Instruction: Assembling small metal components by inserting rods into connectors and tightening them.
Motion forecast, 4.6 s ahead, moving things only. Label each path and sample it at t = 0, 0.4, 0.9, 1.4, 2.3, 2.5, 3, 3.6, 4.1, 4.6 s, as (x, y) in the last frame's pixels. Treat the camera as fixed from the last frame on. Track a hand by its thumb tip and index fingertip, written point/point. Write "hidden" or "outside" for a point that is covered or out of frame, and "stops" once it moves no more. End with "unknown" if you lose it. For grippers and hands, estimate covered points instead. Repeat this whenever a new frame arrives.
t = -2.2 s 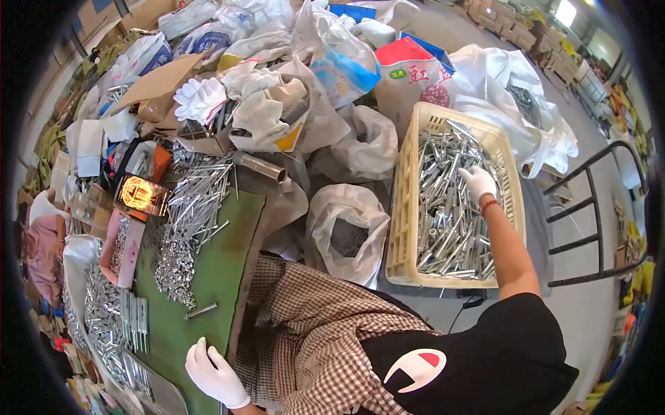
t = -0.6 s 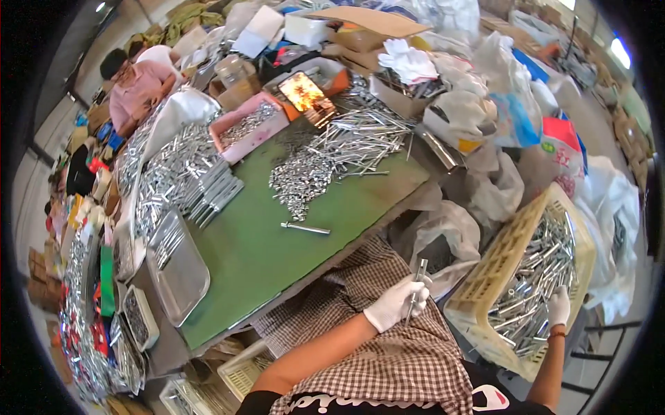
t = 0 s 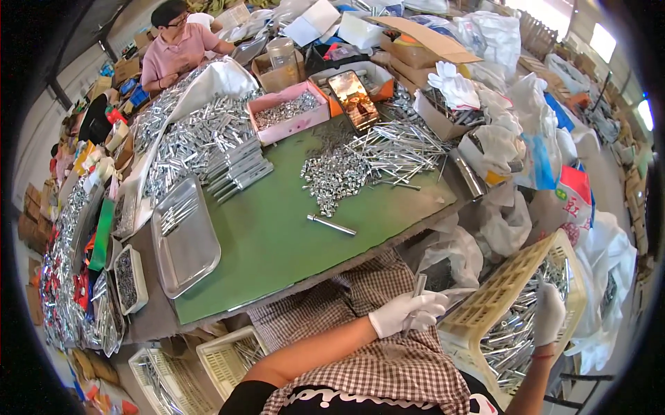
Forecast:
bundle of metal tubes: (417, 296) (400, 292) (410, 297) (413, 298) (415, 300) (414, 302) (412, 303) (403, 301) (399, 282) (400, 301)
handful of metal tubes: hidden hidden hidden hidden hidden hidden (527, 325) (510, 250) (411, 278) (433, 280)
left hand: (429, 297)/(442, 299) (410, 287)/(415, 279) (420, 295)/(426, 288) (421, 295)/(428, 287) (426, 298)/(431, 291) (425, 300)/(431, 292) (423, 302)/(429, 294) (412, 297)/(418, 286) (392, 276)/(406, 260) (393, 282)/(411, 278)
right hand: (544, 294)/(543, 292) (436, 303)/(428, 292) (523, 301)/(525, 299) (503, 327)/(510, 322) (510, 317)/(513, 320) (515, 325)/(513, 325) (533, 319)/(535, 315) (532, 254)/(529, 248) (425, 299)/(428, 283) (449, 283)/(454, 277)

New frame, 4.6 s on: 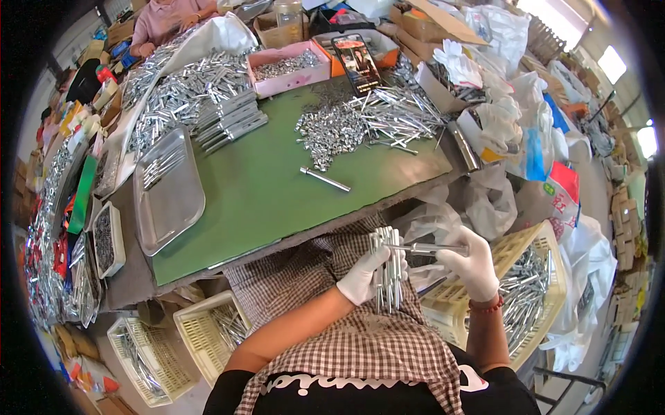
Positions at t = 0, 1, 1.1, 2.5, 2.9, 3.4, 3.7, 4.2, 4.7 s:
bundle of metal tubes: (388, 270) (383, 267) (383, 266) (272, 187) (276, 185) (252, 242) (259, 237) (251, 231) (224, 235)
thin metal rod with connector: hidden (177, 229) (177, 229) (177, 229) (177, 229) (177, 229) (178, 231) (158, 207) (132, 165)
left hand: (383, 248)/(400, 247) (386, 253)/(397, 250) (387, 253)/(398, 250) (295, 205)/(239, 172) (292, 212)/(237, 167) (244, 246)/(213, 219) (254, 249)/(214, 216) (246, 241)/(217, 220) (221, 237)/(207, 221)
right hand: (443, 252)/(447, 247) (348, 194)/(361, 185) (345, 191)/(357, 184) (250, 216)/(247, 145) (237, 218)/(242, 151) (176, 221)/(171, 212) (181, 226)/(173, 222) (167, 207)/(160, 201) (148, 171)/(122, 151)

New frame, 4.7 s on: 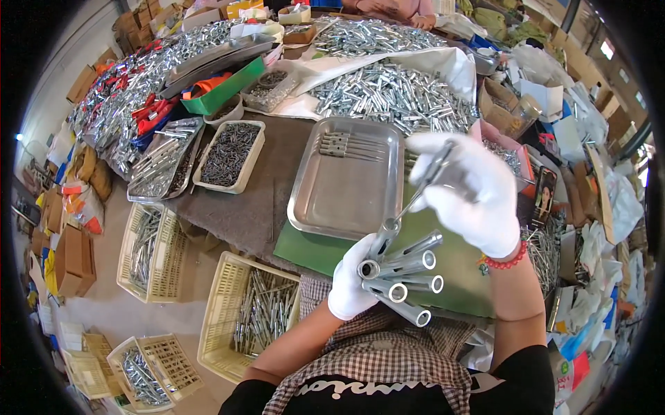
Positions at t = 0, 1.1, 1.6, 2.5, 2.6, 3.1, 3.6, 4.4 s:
bundle of metal tubes: (398, 273) (394, 273) (367, 266) (321, 254) (321, 254) (342, 263) (352, 265) (356, 260)
thin metal rod with connector: hidden (342, 151) (386, 119) (418, 200) (418, 200) (426, 198) hidden hidden
left hand: (397, 274)/(385, 245) (395, 277)/(378, 249) (335, 240)/(351, 245) (308, 243)/(314, 239) (311, 243)/(315, 239) (336, 245)/(344, 242) (330, 238)/(335, 247) (327, 239)/(338, 241)
right hand: (427, 195)/(410, 143) (341, 157)/(343, 153) (387, 136)/(382, 114) (416, 219)/(413, 191) (416, 217)/(415, 191) (419, 211)/(416, 191) (389, 168)/(371, 157) (384, 119)/(378, 99)

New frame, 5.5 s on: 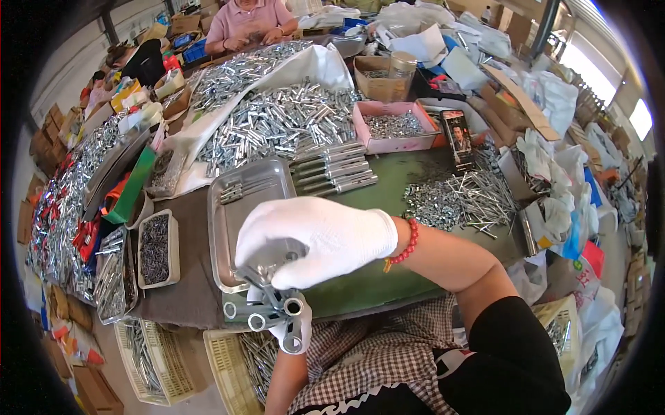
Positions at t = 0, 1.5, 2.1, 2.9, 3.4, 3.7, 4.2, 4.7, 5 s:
bundle of metal tubes: (270, 308) (306, 294) (296, 308) (301, 313) (315, 300) (302, 296) (293, 294) (297, 293) (280, 289)
thin metal rod with connector: hidden (234, 254) (232, 281) (234, 289) (266, 287) (257, 286) hidden hidden hidden
left hand: (262, 292)/(260, 280) (280, 299)/(289, 273) (266, 291)/(276, 278) (288, 290)/(276, 277) (264, 289)/(271, 263) (314, 288)/(259, 272) (256, 294)/(268, 280) (257, 292)/(269, 278) (291, 288)/(259, 277)
right hand: (273, 271)/(251, 254) (247, 265)/(229, 246) (257, 286)/(246, 272) (258, 292)/(249, 277) (275, 295)/(262, 286) (272, 292)/(259, 281) (259, 175)/(258, 175) (239, 186)/(240, 187) (231, 194)/(231, 190)

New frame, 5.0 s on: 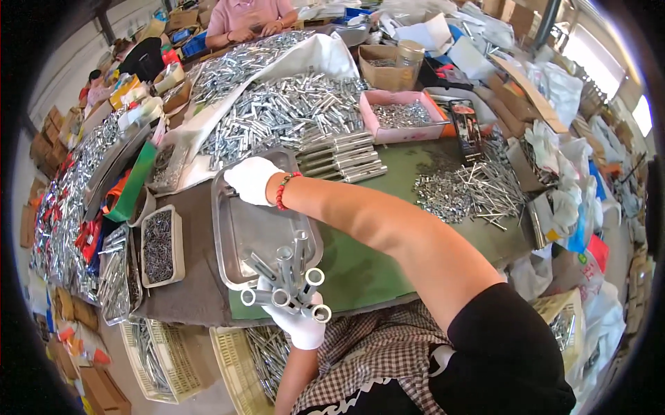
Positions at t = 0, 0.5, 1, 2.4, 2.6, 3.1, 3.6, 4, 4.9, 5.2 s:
bundle of metal tubes: (288, 283) (301, 273) (297, 281) (280, 282) (280, 282) (295, 276) (288, 285) (284, 277) (270, 277) (251, 283)
thin metal rod with connector: (234, 192) (321, 190) (289, 258) hidden hidden hidden hidden hidden hidden hidden
thin metal rod with connector: hidden (215, 206) (215, 206) (235, 176) (273, 179) (305, 262) (297, 297) hidden hidden hidden
left hand: (300, 283)/(266, 271) (313, 277)/(266, 263) (288, 287)/(281, 260) (289, 283)/(262, 271) (301, 283)/(265, 272) (316, 281)/(270, 270) (279, 292)/(278, 268) (308, 283)/(266, 270) (304, 283)/(253, 275) (294, 285)/(248, 272)
right hand: (236, 186)/(236, 182) (324, 184)/(298, 141) (300, 271)/(276, 260) (238, 179)/(238, 173) (280, 153)/(269, 141) (340, 233)/(315, 202) (322, 284)/(298, 273) (325, 307)/(309, 276) (332, 263)/(332, 234) (292, 314)/(282, 289)

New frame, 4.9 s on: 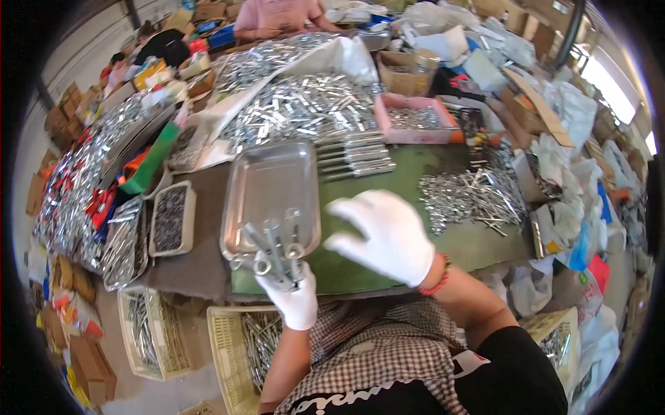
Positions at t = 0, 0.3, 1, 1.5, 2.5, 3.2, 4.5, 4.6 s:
bundle of metal tubes: (276, 254) (257, 257) (273, 254) (273, 255) (357, 237) (391, 230) (375, 197) (376, 195)
metal tube with inserted rod: hidden (291, 263) (389, 185) (377, 171) (384, 166) (384, 166) hidden hidden
left hand: (308, 264)/(260, 250) (299, 263)/(256, 247) (303, 264)/(263, 250) (307, 265)/(267, 249) (360, 265)/(322, 234) (405, 240)/(393, 212) (376, 201)/(387, 181) (377, 199)/(388, 179)
right hand: (337, 242)/(340, 215) (293, 281)/(287, 255) (385, 185)/(392, 173) (402, 152)/(399, 154) (380, 253)/(395, 184) (390, 252)/(400, 206) (401, 168)/(402, 168) (399, 169)/(401, 171)

